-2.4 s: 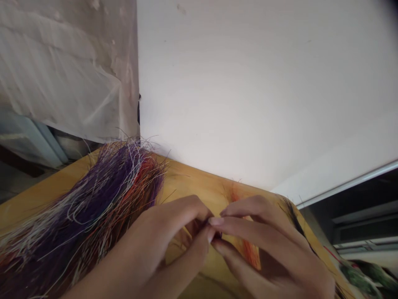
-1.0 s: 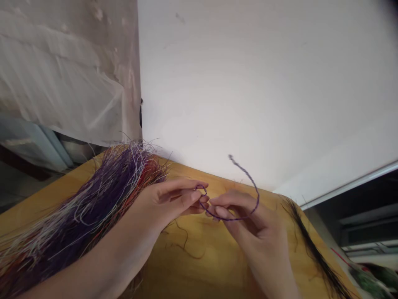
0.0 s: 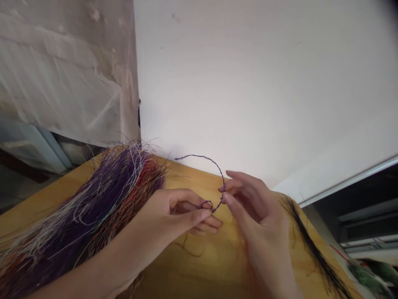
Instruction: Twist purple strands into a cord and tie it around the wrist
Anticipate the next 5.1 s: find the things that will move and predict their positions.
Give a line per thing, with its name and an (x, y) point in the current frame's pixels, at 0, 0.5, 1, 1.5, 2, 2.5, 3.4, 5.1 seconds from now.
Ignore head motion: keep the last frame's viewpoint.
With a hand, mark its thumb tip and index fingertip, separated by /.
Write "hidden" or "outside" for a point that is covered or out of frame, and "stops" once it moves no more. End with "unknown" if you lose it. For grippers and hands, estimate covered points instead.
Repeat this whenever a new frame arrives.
twisted purple cord: (221, 177) (216, 169) (231, 174) (208, 179) (199, 187) (201, 191) (216, 172) outside
left hand: (218, 209)/(213, 213) (212, 197)/(213, 202) (219, 210)/(219, 218) (225, 217)/(222, 221) (223, 230)/(219, 242) (219, 234)/(229, 241) (211, 199)/(220, 209) (212, 258)/(212, 270)
right hand: (225, 194)/(229, 175) (227, 198)/(220, 194) (218, 213)/(221, 209) (216, 222)/(218, 221) (214, 231)/(212, 212) (219, 234)/(227, 231) (230, 205)/(229, 204) (226, 257)/(232, 277)

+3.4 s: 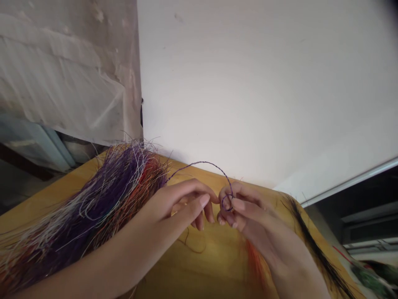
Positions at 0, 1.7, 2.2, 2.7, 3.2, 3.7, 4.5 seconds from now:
twisted purple cord: (218, 169) (208, 289) (190, 256) hidden outside (207, 276) (185, 180)
left hand: (213, 195)/(221, 205) (214, 250)/(214, 261) (212, 252)/(217, 262) (222, 265)/(240, 273) (196, 257)/(204, 283) (220, 211)/(222, 212) (186, 162)/(180, 172)
right hand: (231, 200)/(230, 200) (227, 249)/(233, 266) (220, 253)/(221, 268) (243, 257)/(254, 275) (209, 269)/(217, 280) (227, 242)/(236, 253) (220, 209)/(225, 212)

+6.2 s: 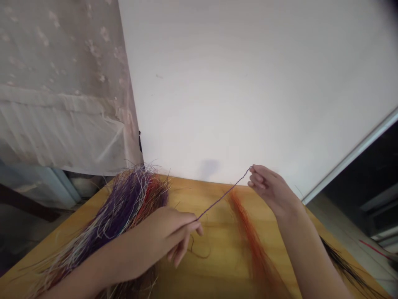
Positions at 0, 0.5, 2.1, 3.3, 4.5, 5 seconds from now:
twisted purple cord: (223, 197) (353, 147) (315, 156) (228, 232) (201, 186) (181, 205)
left hand: (199, 219)/(205, 239) (193, 241)/(200, 242) (193, 241)/(198, 244) (202, 220)/(211, 191) (191, 201)/(203, 209) (182, 189)/(186, 181)
right hand: (253, 165)/(253, 172) (378, 169)/(379, 167) (273, 161)/(269, 162) (220, 188)/(221, 203) (215, 207)/(215, 224) (210, 207)/(202, 215)

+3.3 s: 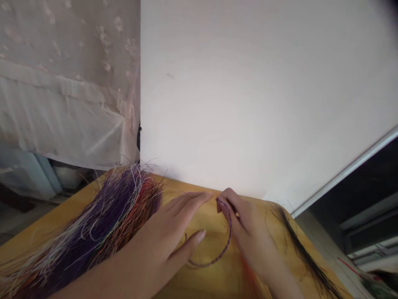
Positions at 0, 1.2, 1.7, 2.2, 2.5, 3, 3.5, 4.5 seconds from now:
twisted purple cord: (226, 245) (203, 193) (180, 211) (189, 226) (197, 235) (205, 250) (210, 267) (202, 209)
left hand: (202, 231)/(213, 200) (192, 209)/(203, 218) (184, 196)/(188, 187) (196, 212)/(198, 218) (198, 222)/(196, 234) (199, 218)/(201, 215) (205, 230)/(207, 232) (190, 205)/(199, 208)
right hand: (221, 197)/(221, 213) (216, 218)/(215, 236) (209, 216)/(199, 224) (213, 212)/(202, 213) (205, 217)/(196, 219) (204, 215)/(206, 215) (206, 215)/(209, 218) (207, 198)/(206, 204)

